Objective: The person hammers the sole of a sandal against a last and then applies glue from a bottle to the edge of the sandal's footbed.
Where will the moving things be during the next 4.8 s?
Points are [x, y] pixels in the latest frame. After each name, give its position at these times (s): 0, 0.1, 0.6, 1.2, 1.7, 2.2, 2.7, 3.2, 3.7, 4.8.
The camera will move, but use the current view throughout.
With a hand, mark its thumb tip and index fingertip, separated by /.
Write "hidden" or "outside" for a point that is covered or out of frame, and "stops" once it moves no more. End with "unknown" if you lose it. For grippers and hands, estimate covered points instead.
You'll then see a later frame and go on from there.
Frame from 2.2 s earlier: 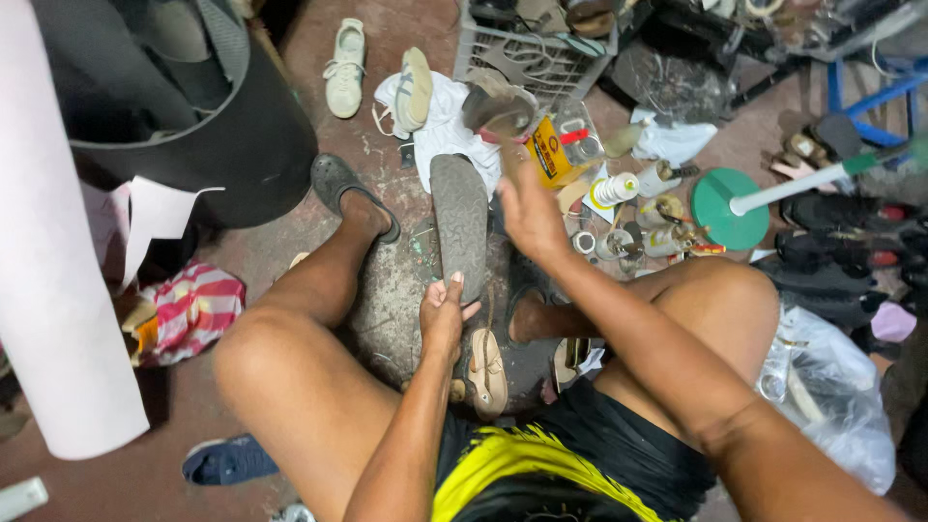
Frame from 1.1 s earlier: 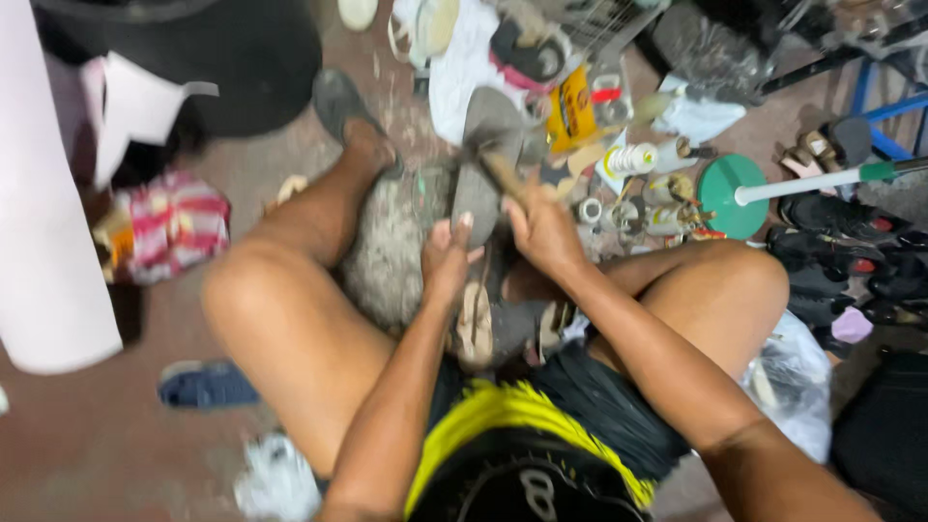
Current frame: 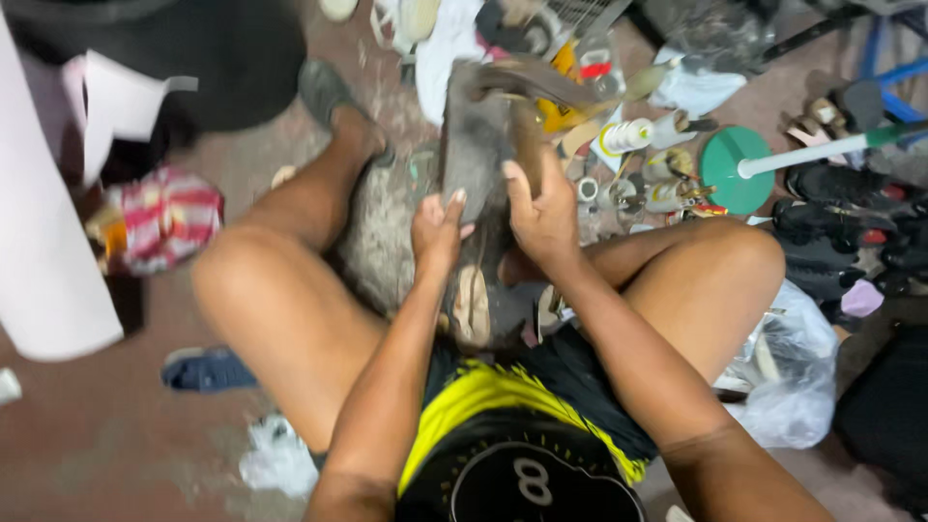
brown sandal with cork footbed and gray sole: [473, 145] [477, 152] [465, 153] [491, 134] [450, 157] [472, 117] [449, 134] [459, 127] [457, 121] [449, 123]
claw hammer with wooden handle: [525, 123] [481, 173] [559, 168] [581, 177] [475, 154] [488, 157] [523, 160] [510, 159] [475, 165] [492, 174]
left hand: [462, 214]/[460, 220] [463, 210]/[456, 219] [451, 220]/[450, 230] [462, 208]/[460, 214] [446, 195]/[445, 203] [459, 191]/[456, 197] [441, 190]/[435, 212] [447, 197]/[441, 216] [471, 203]/[421, 159] [468, 197]/[417, 155]
right hand: [512, 180]/[521, 168] [490, 200]/[501, 191] [538, 198]/[541, 197] [551, 204]/[549, 202] [493, 199]/[501, 188] [487, 197]/[496, 194] [512, 188]/[518, 183] [500, 201]/[497, 210] [474, 197]/[480, 201] [490, 210]/[487, 234]

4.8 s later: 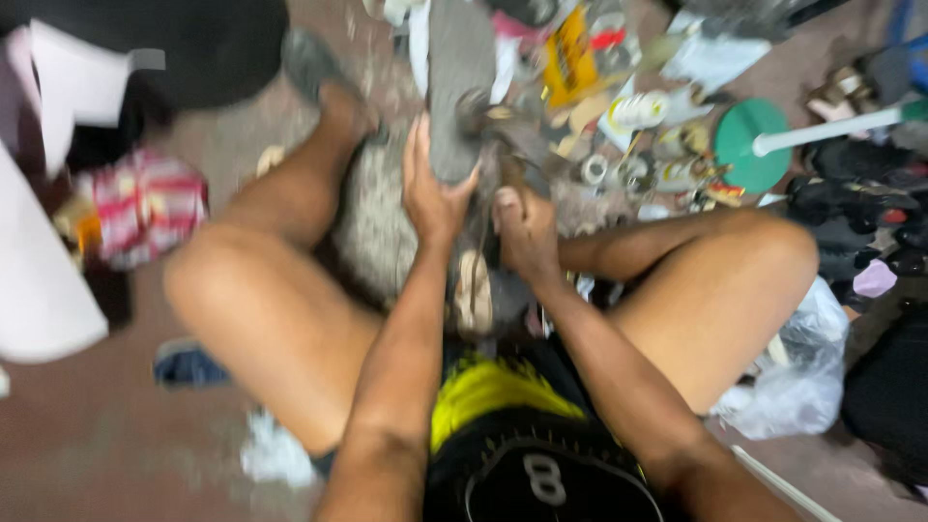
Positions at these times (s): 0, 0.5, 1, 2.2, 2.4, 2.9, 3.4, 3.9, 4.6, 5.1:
brown sandal with cork footbed and gray sole: [461, 84] [456, 91] [466, 88] [470, 88] [463, 80] [452, 93] [443, 85] [480, 79] [449, 99] outside
claw hammer with wooden handle: [506, 148] [466, 143] [474, 154] [480, 163] [473, 166] [460, 233] [506, 187] [556, 174] [841, 291] [574, 381]
left hand: [477, 171]/[423, 120] [485, 155]/[419, 103] [478, 166]/[428, 117] [406, 139]/[412, 116] [435, 106]/[440, 98] [439, 100]/[425, 84] [433, 79]/[417, 52] [450, 118]/[440, 89] [443, 132]/[414, 119] outside
right hand: [501, 189]/[494, 213] [480, 180]/[484, 184] [478, 184]/[480, 181] [487, 203]/[480, 232] [471, 209]/[467, 236] [482, 243]/[476, 226] [486, 208]/[490, 217] [523, 180]/[520, 202] [756, 305]/[753, 315] [590, 400]/[592, 400]

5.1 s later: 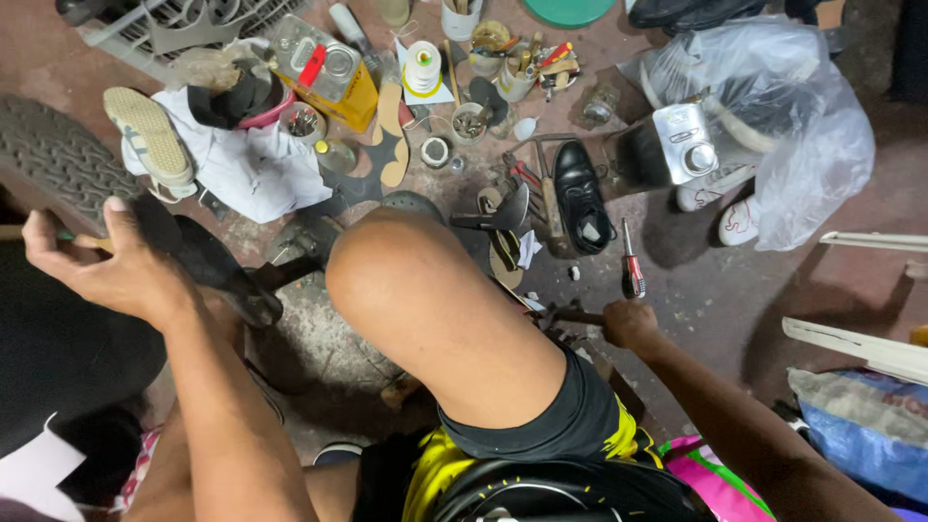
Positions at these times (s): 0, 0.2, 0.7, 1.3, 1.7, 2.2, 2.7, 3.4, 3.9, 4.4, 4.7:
brown sandal with cork footbed and gray sole: [84, 181] [99, 157] [317, 358] [338, 421] [336, 445] [336, 439] [347, 434] [348, 426] [347, 436] [342, 463] [349, 479]
left hand: [117, 206]/[35, 202] [204, 247]/[101, 251] [399, 417]/[295, 469] [215, 459]/[153, 381] [293, 433]/[228, 364] [301, 416]/[242, 356] [309, 406]/[256, 347] [290, 413]/[261, 373] [306, 442]/[272, 431] [322, 494]/[303, 472] [328, 502]/[310, 482]
right hand: [606, 322]/[612, 317] [586, 300]/[596, 284] [377, 426]/[349, 316] [395, 445]/[363, 371] [335, 404]/[316, 356] [313, 406]/[286, 370] [322, 391]/[295, 359] [348, 381]/[319, 356] [360, 418]/[333, 384] [347, 455]/[344, 426] [356, 472]/[345, 441]

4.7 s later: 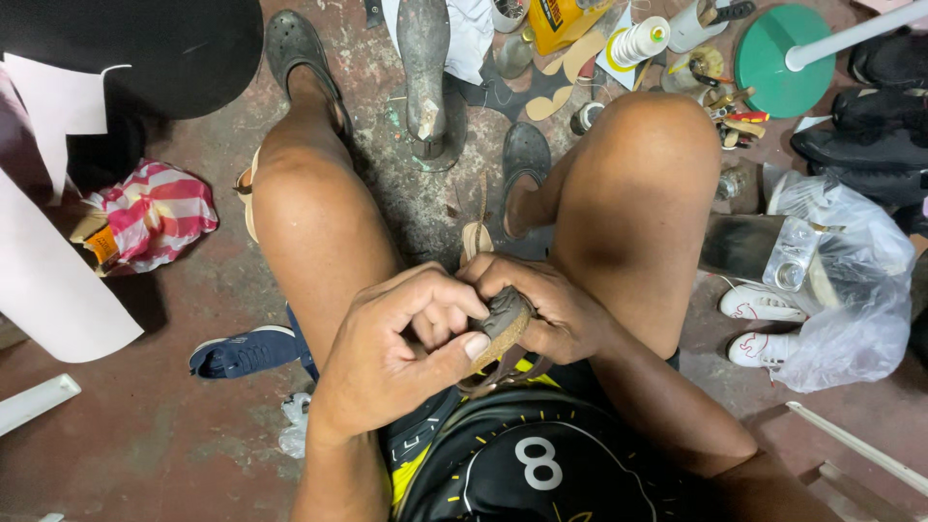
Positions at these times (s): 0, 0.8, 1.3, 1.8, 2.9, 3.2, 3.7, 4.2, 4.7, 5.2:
brown sandal with cork footbed and gray sole: [500, 334] [572, 361] [567, 346] [569, 343] [508, 316] [516, 306] [528, 270] [500, 282] [475, 294] [497, 354]
left hand: [480, 340]/[477, 312] [552, 347]/[552, 295] [550, 314]/[544, 274] [557, 315]/[558, 254] [477, 316]/[500, 297] [494, 350]/[514, 312] [488, 358]/[504, 321] [459, 327]/[467, 284] [456, 317]/[455, 279] [465, 288]/[457, 274]
right hand: [513, 330]/[487, 304] [553, 297]/[524, 344] [566, 265]/[502, 310] [576, 254]/[515, 318] [505, 308]/[510, 272] [500, 302]/[519, 279] [504, 307]/[533, 292] [505, 296]/[516, 269] [488, 306]/[499, 266] [512, 292]/[512, 295]

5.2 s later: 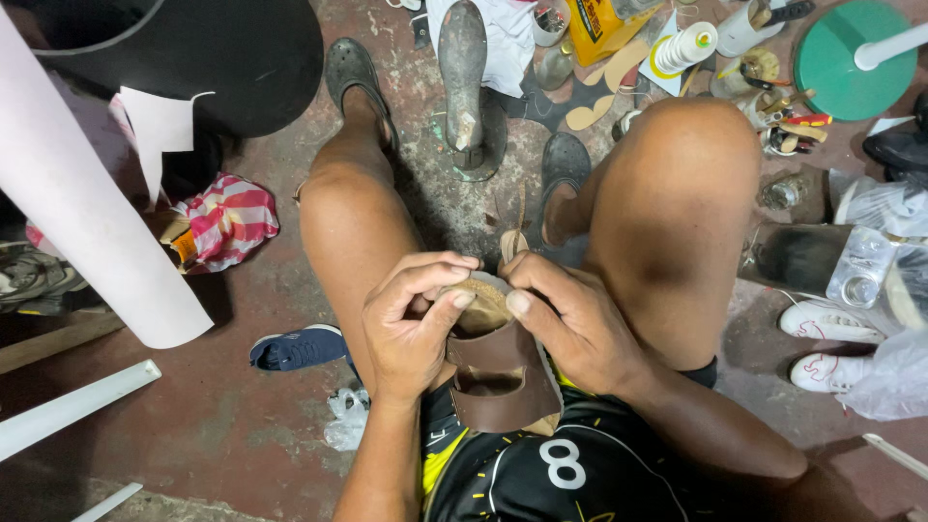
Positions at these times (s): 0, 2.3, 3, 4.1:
brown sandal with cork footbed and gray sole: [496, 355] [431, 207] [432, 234] [438, 327]
small white glue bottle with thin nozzle: hidden [715, 184] [733, 189] [608, 304]
left hand: [468, 290]/[461, 276] [376, 162]/[329, 136] [391, 240]/[312, 166] [322, 324]/[354, 286]
right hand: [510, 295]/[513, 298] [742, 178]/[711, 183] [756, 182]/[755, 182] [550, 314]/[588, 294]

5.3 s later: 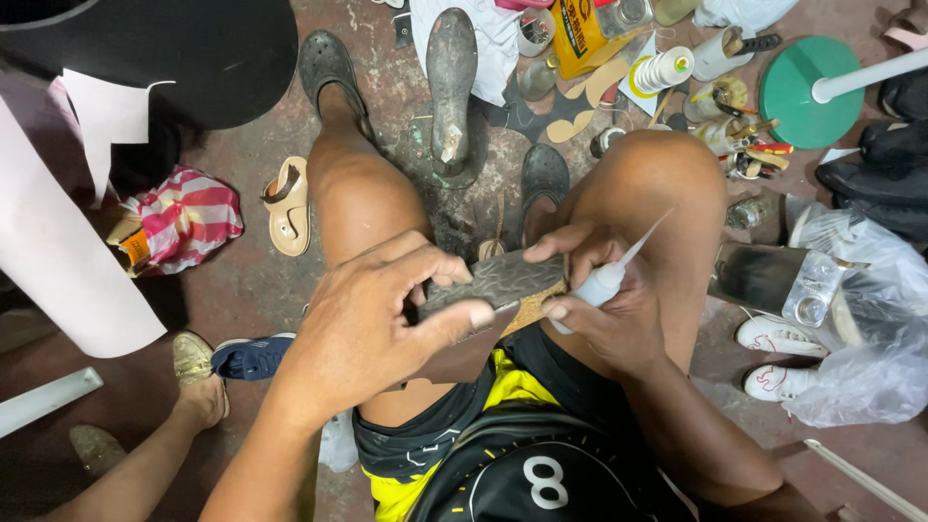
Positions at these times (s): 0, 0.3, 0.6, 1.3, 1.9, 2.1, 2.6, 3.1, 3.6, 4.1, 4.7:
brown sandal with cork footbed and gray sole: [476, 312] [466, 316] [465, 315] [458, 321] [436, 330] [421, 342] stops
small white glue bottle with thin nozzle: [596, 289] [589, 286] [585, 283] [580, 292] [614, 291] [627, 309] [628, 304] [620, 317] [614, 321] [614, 325] [610, 332]
left hand: [480, 321]/[457, 284] [478, 299]/[465, 279] [473, 296]/[463, 282] [470, 309]/[471, 271] [451, 277]/[456, 248] [434, 282]/[439, 265] [433, 288]/[435, 278] [437, 285]/[439, 275] stops
right hand: [546, 309]/[581, 289] [526, 300]/[570, 287] [525, 299]/[567, 287] [516, 319]/[561, 294] [609, 254]/[604, 250] [621, 313]/[609, 278] [602, 328]/[615, 270] [588, 325]/[608, 290] [585, 326]/[596, 299] [586, 328]/[596, 301] [582, 335]/[591, 309]

